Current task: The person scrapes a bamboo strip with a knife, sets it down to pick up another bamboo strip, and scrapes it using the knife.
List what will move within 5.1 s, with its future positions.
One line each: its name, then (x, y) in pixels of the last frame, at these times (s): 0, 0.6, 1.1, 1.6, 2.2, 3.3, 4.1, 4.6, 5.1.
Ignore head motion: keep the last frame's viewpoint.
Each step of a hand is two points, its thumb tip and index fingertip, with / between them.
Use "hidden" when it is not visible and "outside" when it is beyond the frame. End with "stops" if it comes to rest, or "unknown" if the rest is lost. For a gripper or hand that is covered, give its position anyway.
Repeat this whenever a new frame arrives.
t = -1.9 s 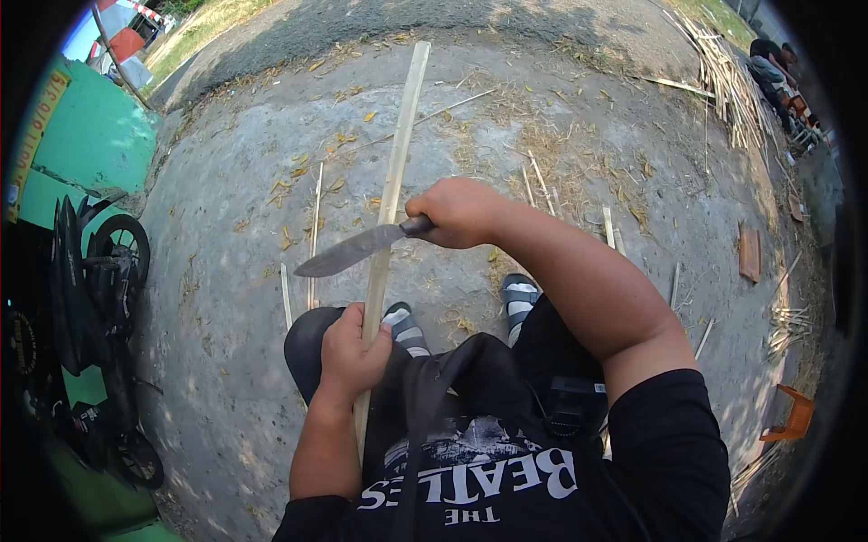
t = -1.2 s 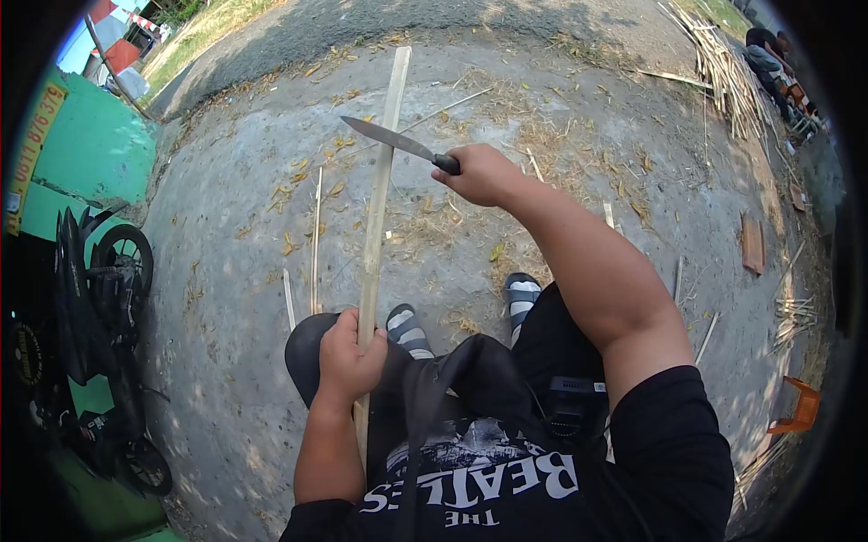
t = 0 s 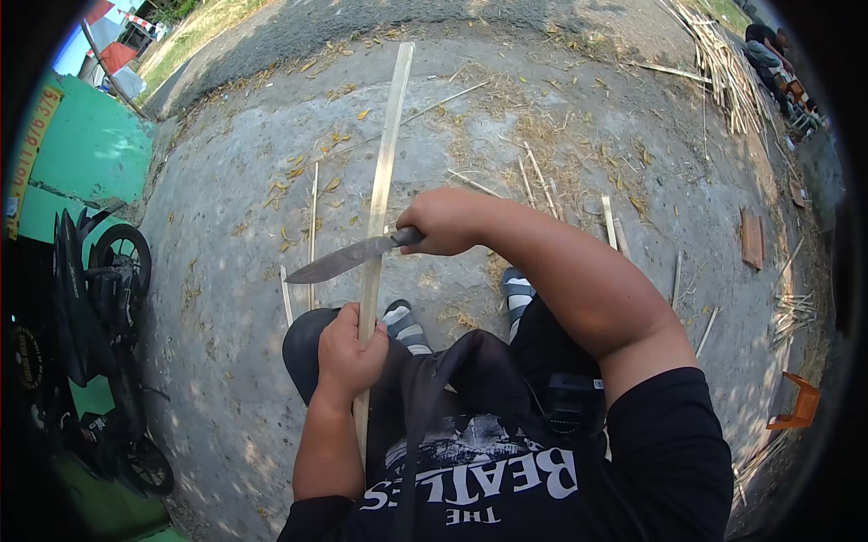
large knife with dark handle: (359, 252) (381, 179) (373, 169) (391, 149) (365, 244) (366, 203) (367, 228) (377, 178) (368, 225)
right hand: (406, 242)/(417, 231) (421, 208)/(430, 200) (411, 192)/(425, 189) (428, 181)/(438, 179) (413, 247)/(420, 237) (413, 216)/(418, 211) (417, 232)/(423, 226) (427, 203)/(435, 200) (415, 226)/(423, 218)

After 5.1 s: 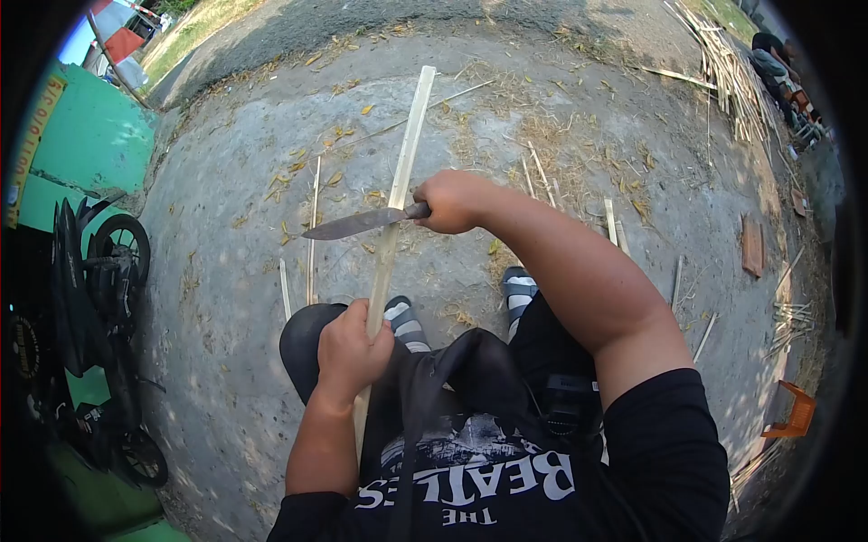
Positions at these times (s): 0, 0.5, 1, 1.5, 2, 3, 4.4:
long pale bamboo strip: (387, 249) (375, 245) (373, 254) (373, 247) stops
large knife with dark handle: (370, 221) (379, 186) (360, 244) (360, 263) (372, 224) (371, 214) (381, 194)
right hand: (417, 223)/(425, 215) (428, 212)/(433, 207) (414, 246)/(424, 237) (421, 251)/(422, 246) (424, 226)/(430, 221) (420, 233)/(430, 229) (429, 226)/(434, 219)

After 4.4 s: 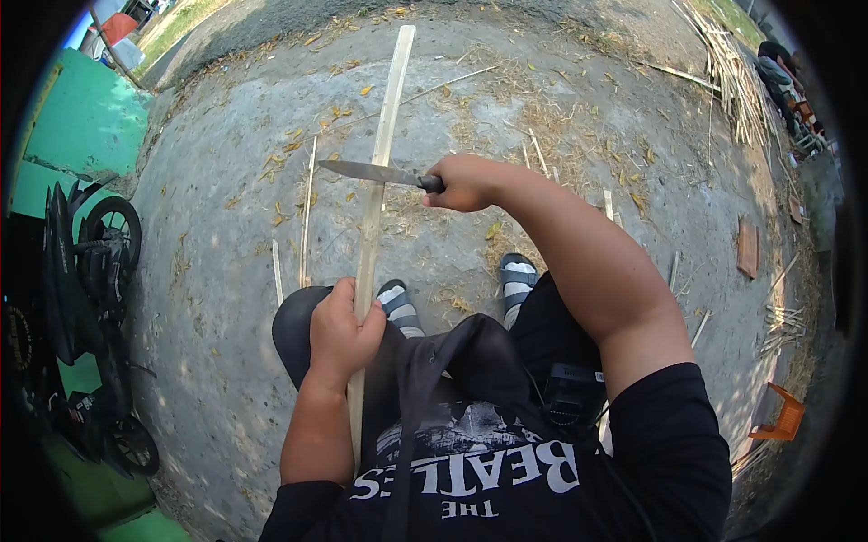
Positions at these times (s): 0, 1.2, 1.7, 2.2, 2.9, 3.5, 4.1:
large knife with dark handle: (382, 173) (366, 227) (377, 175) (387, 154) (382, 175) (364, 225) (390, 144)
right hand: (431, 207)/(436, 201) (416, 223)/(427, 213) (423, 195)/(430, 190) (429, 183)/(438, 179) (430, 194)/(439, 187) (413, 216)/(425, 209) (432, 172)/(444, 169)

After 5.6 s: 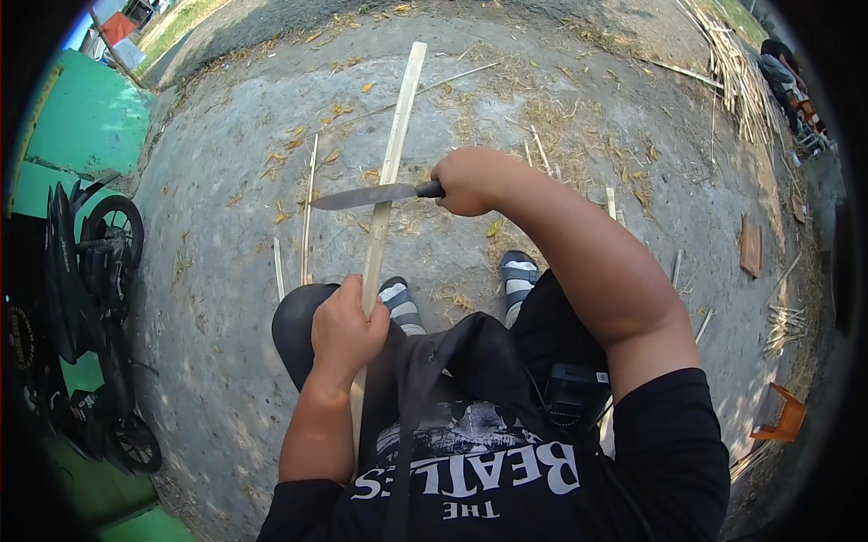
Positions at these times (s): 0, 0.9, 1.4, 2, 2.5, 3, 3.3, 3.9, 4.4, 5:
large knife with dark handle: (381, 194) (375, 205) (391, 171) (379, 193) (387, 191) (378, 192) (382, 194) (368, 214) (385, 174) (376, 200)
right hand: (458, 198)/(455, 195) (455, 202)/(452, 202) (460, 185)/(458, 185) (448, 201)/(448, 198) (455, 196)/(452, 195) (447, 204)/(445, 202) (454, 195)/(450, 197) (447, 210)/(440, 210) (459, 187)/(457, 188) (455, 201)/(450, 202)

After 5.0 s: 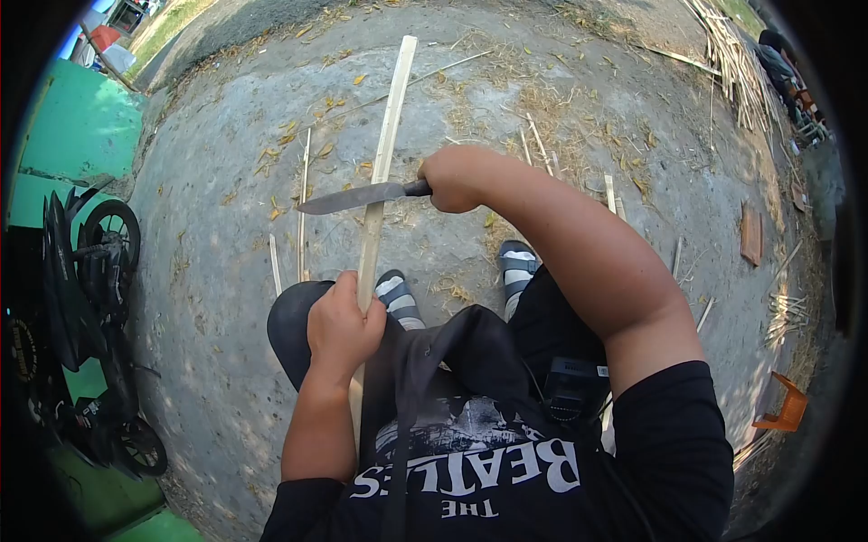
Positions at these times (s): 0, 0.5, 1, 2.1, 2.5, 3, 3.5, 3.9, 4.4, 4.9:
large knife with dark handle: (368, 194) (361, 198) (369, 182) (429, 87) (397, 114) (380, 153) (385, 136) (395, 143) (381, 150) (367, 157)
right hand: (448, 192)/(444, 193) (441, 201)/(434, 201) (452, 179)/(440, 178) (457, 136)/(466, 133) (441, 153)/(450, 149) (419, 175)/(427, 169) (416, 181)/(432, 177) (426, 185)/(440, 180) unknown

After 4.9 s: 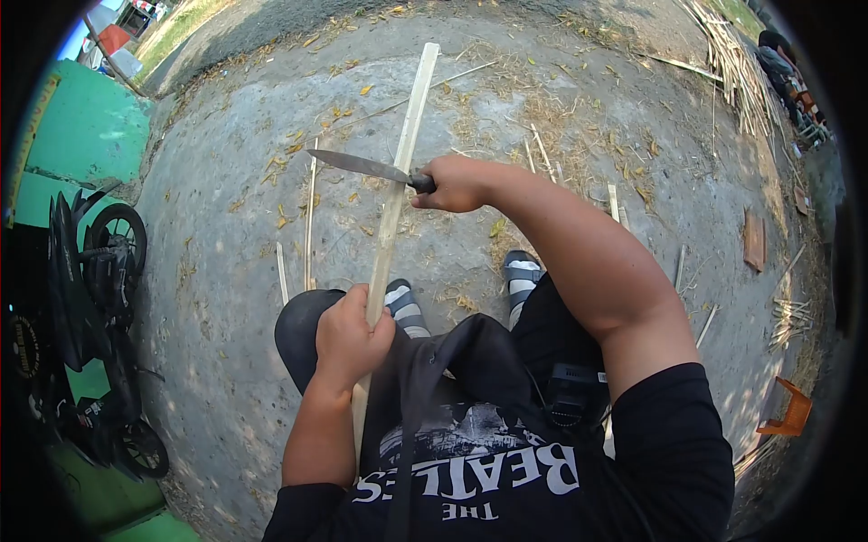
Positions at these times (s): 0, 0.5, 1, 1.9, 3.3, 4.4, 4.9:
large knife with dark handle: (374, 168) (373, 214) (362, 238) (366, 235) (371, 189) (386, 147) (394, 146)
right hand: (416, 210)/(425, 200) (417, 224)/(432, 213) (411, 245)/(416, 233) (411, 236)/(423, 225) (421, 209)/(428, 199) (430, 181)/(441, 176) (430, 186)/(444, 181)

